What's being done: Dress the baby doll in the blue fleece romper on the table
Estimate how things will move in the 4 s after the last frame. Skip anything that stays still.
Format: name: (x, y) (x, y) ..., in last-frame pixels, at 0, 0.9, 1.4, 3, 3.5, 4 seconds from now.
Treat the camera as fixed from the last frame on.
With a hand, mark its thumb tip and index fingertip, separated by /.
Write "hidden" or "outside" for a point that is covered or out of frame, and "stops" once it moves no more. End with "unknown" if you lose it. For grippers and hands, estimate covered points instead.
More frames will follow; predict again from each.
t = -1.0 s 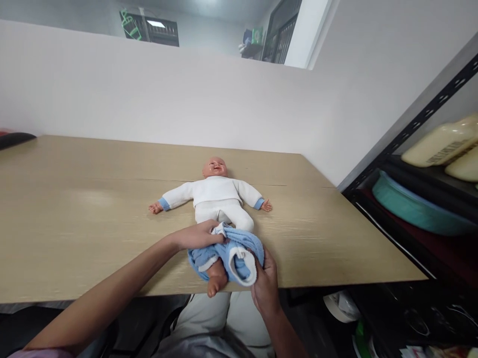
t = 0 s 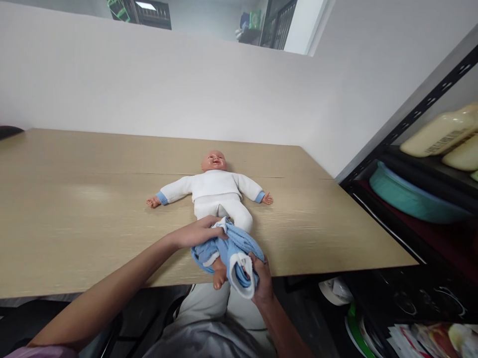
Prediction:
blue fleece romper: (230, 252) (229, 247) (226, 246) (225, 232) (232, 233) (228, 228)
left hand: (227, 235)/(228, 236) (231, 237)/(233, 231) (219, 254)/(223, 233) (223, 228)/(222, 213) (225, 231)/(224, 215) (207, 217)/(212, 212)
right hand: (246, 253)/(243, 261) (244, 247)/(244, 238) (243, 246)/(240, 237) (243, 223)/(243, 223) (260, 216)/(257, 216) (251, 205)/(250, 200)

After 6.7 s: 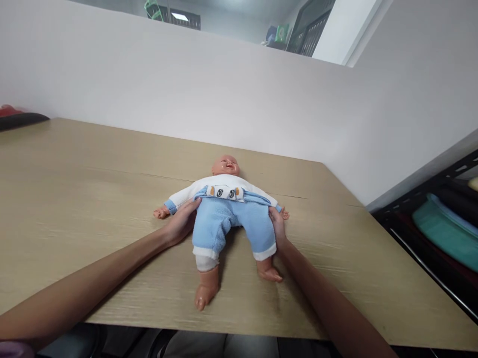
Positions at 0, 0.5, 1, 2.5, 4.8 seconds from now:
baby doll in white top: (226, 204) (228, 210) (233, 212) (226, 206) (229, 203)
blue fleece romper: (233, 219) (229, 226) (236, 230) (226, 227) (234, 226)
left hand: (206, 199)/(214, 200) (208, 202)/(212, 200) (205, 203)/(207, 203) (197, 219)/(203, 205) (198, 194)/(213, 196)
right hand: (264, 205)/(259, 211) (262, 205)/(264, 213) (257, 213)/(251, 208) (255, 227)/(249, 210) (261, 201)/(258, 200)

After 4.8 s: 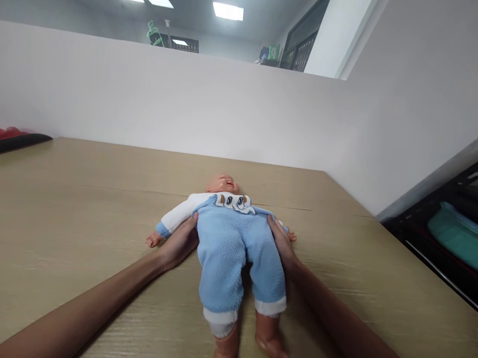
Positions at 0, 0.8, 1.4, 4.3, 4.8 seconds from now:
baby doll in white top: (233, 221) (229, 223) (229, 223) (222, 226) (223, 227)
blue fleece romper: (239, 246) (231, 249) (227, 247) stops
left hand: (200, 212)/(216, 213) (200, 215)/(200, 220) (199, 210)/(196, 215) (197, 206)/(190, 204) (193, 226)/(188, 221)
right hand: (266, 217)/(262, 215) (259, 225)/(262, 223) (263, 213)/(268, 214) (200, 197)/(203, 201) (197, 199)/(198, 199)

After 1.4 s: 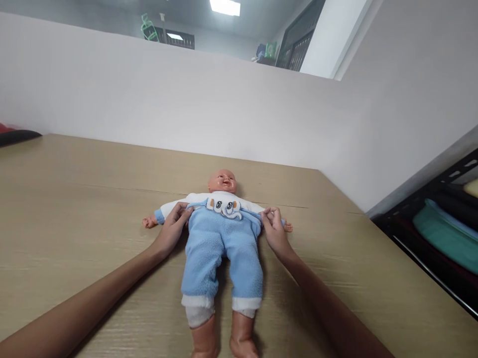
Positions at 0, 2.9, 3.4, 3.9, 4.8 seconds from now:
baby doll in white top: (224, 221) (219, 225) (220, 225) (219, 227) (219, 231)
blue fleece romper: (223, 245) (223, 249) (222, 248) (221, 252) (219, 259)
left hand: (195, 208)/(193, 213) (194, 205)/(187, 202) (190, 224)/(185, 219) (167, 226)/(161, 221) (243, 223)/(246, 207)
right hand: (259, 211)/(264, 212) (197, 196)/(199, 199) (194, 198)/(195, 197) (200, 197)/(208, 194) (277, 235)/(276, 220)

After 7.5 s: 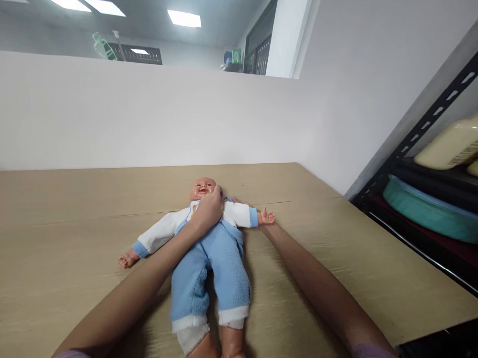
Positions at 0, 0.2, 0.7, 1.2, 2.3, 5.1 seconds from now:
baby doll in white top: (208, 231) (208, 231) (207, 231) (206, 233) (211, 230) (223, 232)
left hand: (222, 199)/(222, 197) (224, 201)/(226, 197) (220, 200)/(224, 201) (216, 201)/(218, 200) (183, 226)/(181, 233) (210, 185)/(202, 180)

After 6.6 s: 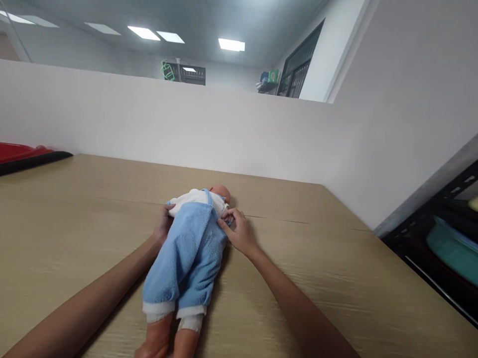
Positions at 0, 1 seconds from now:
baby doll in white top: (194, 227) (209, 231)
blue fleece romper: (188, 252) (203, 255)
left hand: (179, 206)/(188, 197) (203, 228)/(188, 190)
right hand: (219, 221)/(224, 220) (244, 209)/(244, 205)

